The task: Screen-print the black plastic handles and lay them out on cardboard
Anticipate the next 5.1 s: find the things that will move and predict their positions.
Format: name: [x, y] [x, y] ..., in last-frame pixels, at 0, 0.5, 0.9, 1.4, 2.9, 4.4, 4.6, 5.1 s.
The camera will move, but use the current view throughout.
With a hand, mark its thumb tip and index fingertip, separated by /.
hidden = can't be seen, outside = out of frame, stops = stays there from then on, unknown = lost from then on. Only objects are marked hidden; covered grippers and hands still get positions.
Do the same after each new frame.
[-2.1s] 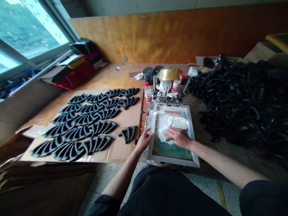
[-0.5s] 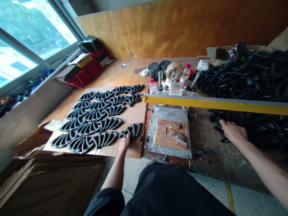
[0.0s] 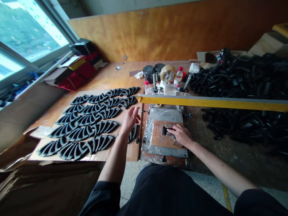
aluminium screen-printing frame: [194, 101] [177, 132] [173, 131] [173, 132] [183, 100] stops
ink-covered squeegee: [170, 90] [170, 90] [167, 118] [168, 135] [168, 91] stops
bunch of black plastic handles: [133, 133] [133, 133] [133, 133] [133, 133] [133, 133] [126, 110] [127, 110] [130, 112]
black plastic handle: [121, 137] [121, 137] [121, 137] [121, 137] [121, 137] [120, 114] [120, 113] [122, 115]
black plastic handle: [167, 131] hidden hidden hidden [118, 148] [117, 119] [116, 117] [118, 118]
left hand: [137, 109]/[140, 111] [150, 128]/[152, 125] [154, 134]/[152, 128] [154, 134]/[152, 129] [123, 143]/[126, 149] [133, 117]/[131, 116] [131, 115]/[130, 114] [135, 115]/[135, 113]
right hand: [172, 132]/[166, 130] [192, 122]/[192, 116] [169, 122]/[167, 120] [176, 134]/[168, 134] [213, 130]/[208, 126] [127, 117]/[132, 114] [126, 114]/[131, 113] [161, 139]/[157, 127]

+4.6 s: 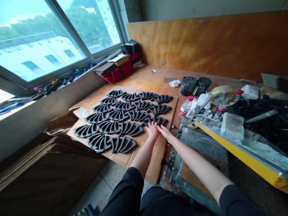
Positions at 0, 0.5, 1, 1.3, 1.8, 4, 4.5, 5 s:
aluminium screen-printing frame: [243, 139] [243, 139] [230, 174] [212, 171] [213, 172] outside stops
ink-covered squeegee: [233, 126] [233, 126] [233, 126] [223, 151] [223, 185] [237, 128] stops
black plastic handle: hidden hidden hidden hidden hidden outside [276, 199] [205, 168]
left hand: [160, 127]/[158, 124] [170, 132]/[169, 129] [209, 159]/[207, 159] [189, 166]/[184, 153] [188, 165]/[184, 155] unknown
right hand: [157, 126]/[160, 124] [196, 177]/[194, 158] [282, 183]/[263, 170] [220, 153]/[220, 143] [225, 181]/[216, 181] outside outside [209, 172]/[203, 168]

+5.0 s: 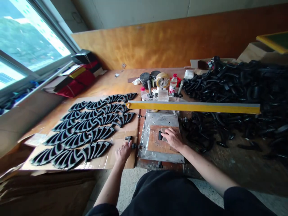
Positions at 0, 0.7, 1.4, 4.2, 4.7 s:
aluminium screen-printing frame: [180, 106] [172, 124] [168, 136] [168, 136] [168, 125]
ink-covered squeegee: [163, 95] [163, 95] [167, 141] [162, 116] [162, 116]
black plastic handle: [162, 135] hidden hidden [122, 145] [122, 145]

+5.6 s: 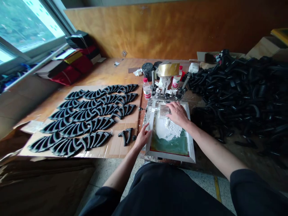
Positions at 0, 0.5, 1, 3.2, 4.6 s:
aluminium screen-printing frame: [170, 130] [170, 130] [171, 131] [173, 131] [184, 113]
ink-covered squeegee: [165, 111] [168, 132] [165, 110] stops
left hand: [151, 130]/[149, 124] [151, 130]/[150, 126] [151, 128]/[149, 123] [148, 128]/[149, 124] [142, 106]/[148, 106]
right hand: [167, 114]/[167, 106] [173, 131]/[168, 133] [166, 116]/[162, 107] unknown

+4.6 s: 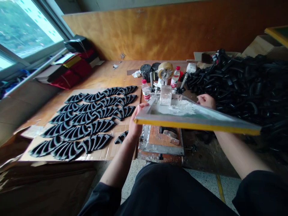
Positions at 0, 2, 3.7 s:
aluminium screen-printing frame: [182, 113] [173, 130] [189, 96]
left hand: [141, 107]/[147, 107] [148, 130]/[149, 126] [140, 97]/[148, 96]
right hand: [194, 98]/[192, 100] [190, 121]/[189, 119] [178, 119]/[181, 122]

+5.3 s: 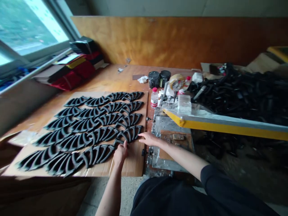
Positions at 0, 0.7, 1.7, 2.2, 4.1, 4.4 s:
aluminium screen-printing frame: [212, 118] [212, 118] [187, 145] [183, 144] [192, 111] [192, 111]
ink-covered squeegee: [184, 104] [184, 104] [184, 104] [179, 142] [179, 99] [179, 99]
black plastic handle: hidden [213, 141] hidden hidden [133, 151] hidden
left hand: [128, 143]/[126, 146] [147, 140]/[146, 146] [166, 146]/[164, 141] [163, 150]/[160, 143] [140, 154]/[137, 161] unknown
right hand: [139, 141]/[138, 135] [212, 145]/[207, 143] [212, 130]/[208, 127] [183, 141]/[179, 142] [211, 145]/[204, 143] [211, 145]/[205, 143]

